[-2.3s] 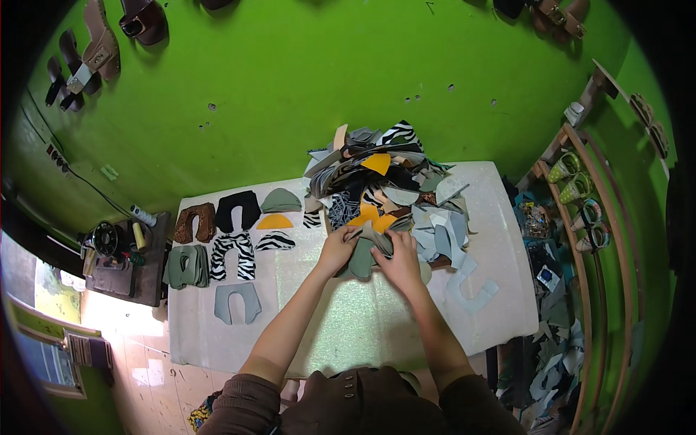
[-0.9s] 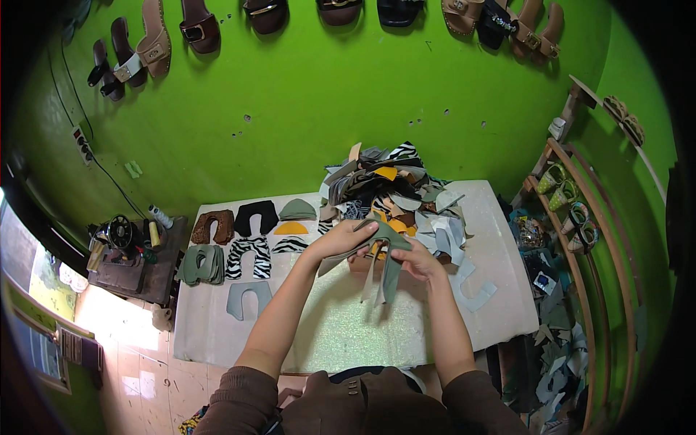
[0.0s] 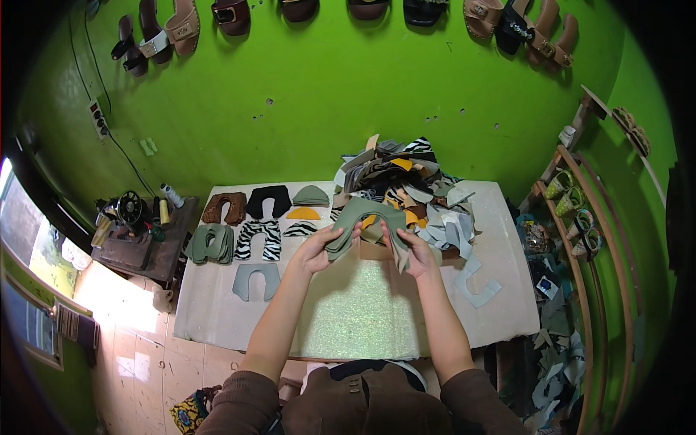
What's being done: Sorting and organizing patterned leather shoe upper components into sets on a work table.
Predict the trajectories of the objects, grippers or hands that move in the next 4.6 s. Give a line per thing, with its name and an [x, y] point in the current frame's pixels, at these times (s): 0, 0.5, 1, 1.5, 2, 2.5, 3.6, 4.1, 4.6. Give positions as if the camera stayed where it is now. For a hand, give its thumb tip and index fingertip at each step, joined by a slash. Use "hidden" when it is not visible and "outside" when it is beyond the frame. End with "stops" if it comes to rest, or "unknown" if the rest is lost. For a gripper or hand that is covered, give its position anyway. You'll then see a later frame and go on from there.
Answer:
bunch of green U-shaped leather uppers: [368, 220] [315, 244] [228, 244] [215, 237] stops
left hand: [342, 228]/[353, 222] [282, 257]/[299, 249] [206, 255]/[216, 247] [205, 244]/[208, 236] [219, 247]/[205, 228] [216, 246]/[211, 230] [281, 266]/[278, 249] [363, 267]/[360, 246] [365, 255]/[367, 240]
right hand: [401, 230]/[387, 221] [348, 255]/[334, 246] [259, 250]/[249, 249] [232, 237]/[234, 230] [224, 245]/[233, 223] [225, 251]/[231, 235] [285, 265]/[290, 249] [366, 267]/[366, 249] [388, 256]/[384, 245]

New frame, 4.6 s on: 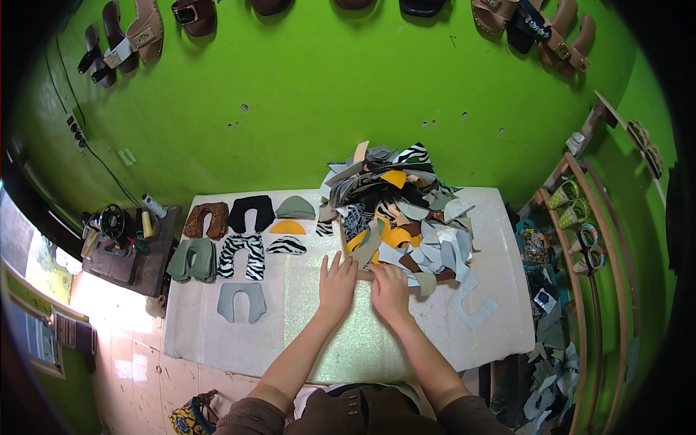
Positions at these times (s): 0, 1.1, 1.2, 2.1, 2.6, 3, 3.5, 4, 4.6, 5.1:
leopard-print leather uppers with brown backing: hidden [400, 239] [400, 240] [372, 283] [356, 286] [355, 269] [364, 267] [378, 277] [361, 272] [380, 260]
black U-shaped leather upper: hidden hidden hidden hidden hidden hidden [403, 250] [383, 260] [383, 261] [402, 275]
left hand: [352, 276]/[355, 260] [386, 242]/[388, 246] [387, 243]/[390, 246] [366, 269]/[363, 246] [356, 267]/[358, 266] [343, 249]/[350, 237] [360, 239]/[363, 233] [362, 228]/[382, 239] [369, 256]/[369, 244] [382, 260]/[376, 236]
right hand: [377, 279]/[373, 268] [393, 256]/[395, 254] [390, 258]/[392, 257] [371, 278]/[363, 274] [399, 266]/[400, 261] [405, 262]/[407, 261] [409, 246]/[411, 246] [386, 242]/[378, 246] [391, 269]/[384, 250] [391, 248]/[395, 249]

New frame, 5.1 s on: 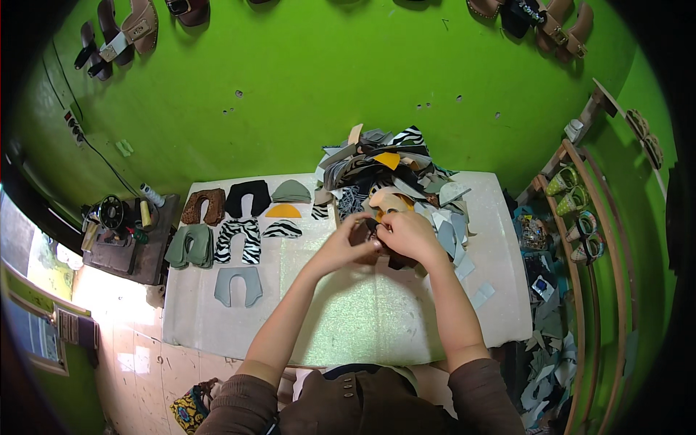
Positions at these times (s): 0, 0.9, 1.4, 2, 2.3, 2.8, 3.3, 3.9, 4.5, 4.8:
leopard-print leather uppers with brown backing: [373, 241] [374, 276] [368, 262] [364, 274] [360, 273] [344, 268] [263, 253] [200, 224] [209, 205] [206, 201]
left hand: [375, 241]/[369, 217] [361, 285]/[375, 274] [376, 250]/[376, 233] [337, 217]/[358, 218] [370, 258]/[378, 234] [345, 265]/[352, 238] [254, 257]/[264, 228] [189, 229]/[196, 225] [199, 209]/[197, 204] [210, 211]/[203, 193]
right hand: [384, 229]/[388, 231] [388, 250]/[391, 250] [377, 231]/[376, 237] [386, 264]/[379, 260] [376, 256]/[382, 253] [357, 271]/[350, 257] [294, 251]/[284, 242] [221, 225]/[219, 220] [225, 207]/[230, 200] [215, 208]/[214, 193]

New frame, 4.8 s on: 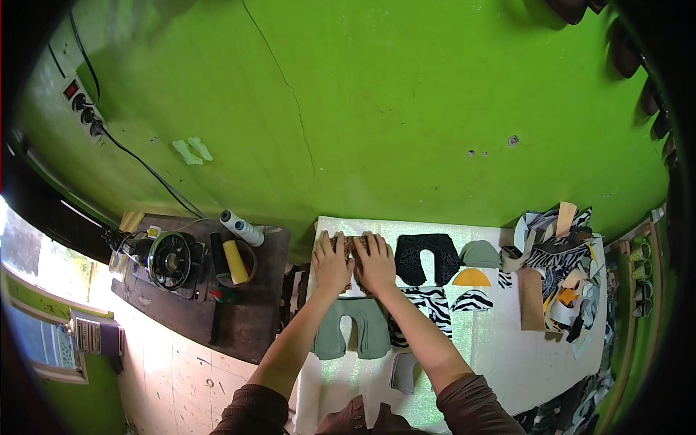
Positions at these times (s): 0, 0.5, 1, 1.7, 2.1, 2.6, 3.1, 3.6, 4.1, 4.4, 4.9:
black U-shaped leather upper: [575, 325] [575, 325] [575, 325] [575, 325] [576, 326] [597, 333] [582, 343] [571, 367] [560, 365] [552, 362] [511, 350]
left hand: [349, 259]/[338, 234] [353, 255]/[348, 231] [405, 301]/[405, 277] [524, 336]/[527, 316] [561, 337]/[569, 322] [575, 325]/[575, 315] [566, 330]/[561, 328] [562, 343]/[556, 334] [542, 353]/[541, 349] [526, 349]/[526, 345] [475, 350]/[470, 343]
right hand: [362, 259]/[361, 237] [359, 255]/[362, 231] [415, 296]/[420, 274] [530, 338]/[531, 330] [568, 323]/[574, 314] [600, 312]/[598, 308] [577, 337]/[573, 333] [559, 353]/[557, 343] [541, 362]/[538, 350] [544, 350]/[540, 345] [507, 323]/[504, 324]

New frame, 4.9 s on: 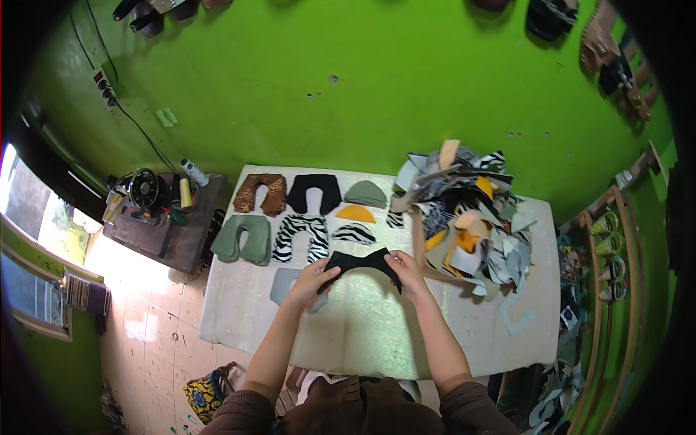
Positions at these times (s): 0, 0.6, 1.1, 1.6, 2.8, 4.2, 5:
black U-shaped leather upper: [360, 263] [315, 186] stops
left hand: [339, 269]/[340, 264] [298, 193]/[294, 191] [313, 198]/[308, 181] [315, 203]/[313, 189] [433, 270]/[436, 255] [440, 242]/[444, 221] [478, 234]/[478, 207]
right hand: [386, 255]/[384, 257] [336, 184]/[341, 175] [324, 195]/[329, 180] [320, 198]/[328, 183] [443, 282]/[440, 273] [451, 281]/[446, 274] [477, 212]/[483, 214]

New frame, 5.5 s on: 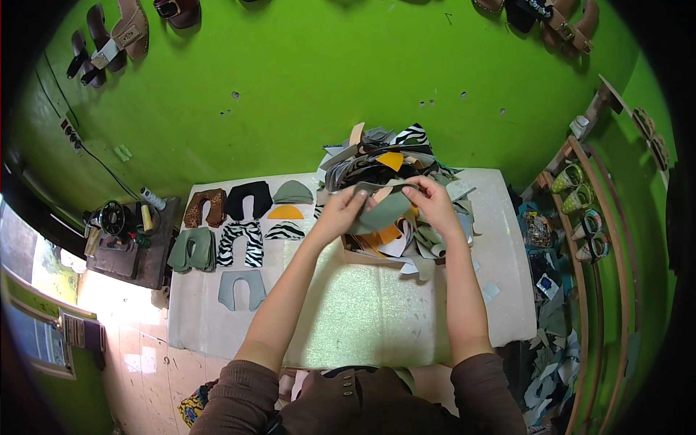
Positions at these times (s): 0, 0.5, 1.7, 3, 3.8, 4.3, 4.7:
green U-shaped leather upper: [382, 211] [331, 207] [407, 206] [416, 180] [386, 193] [361, 194] [354, 219]
green U-shaped leather upper: hidden hidden [459, 202] [453, 182] [407, 178] [377, 177] [368, 207]
left hand: [365, 194]/[370, 199] [330, 184]/[341, 193] [407, 210]/[411, 212] [417, 166]/[423, 157] [369, 160]/[377, 165] [320, 176]/[352, 178] [316, 189]/[362, 200]
right hand: [403, 192]/[402, 186] [397, 208]/[401, 212] [464, 213]/[466, 204] [462, 174]/[452, 174] [429, 178]/[424, 173] [386, 168]/[376, 168] [396, 197]/[388, 201]

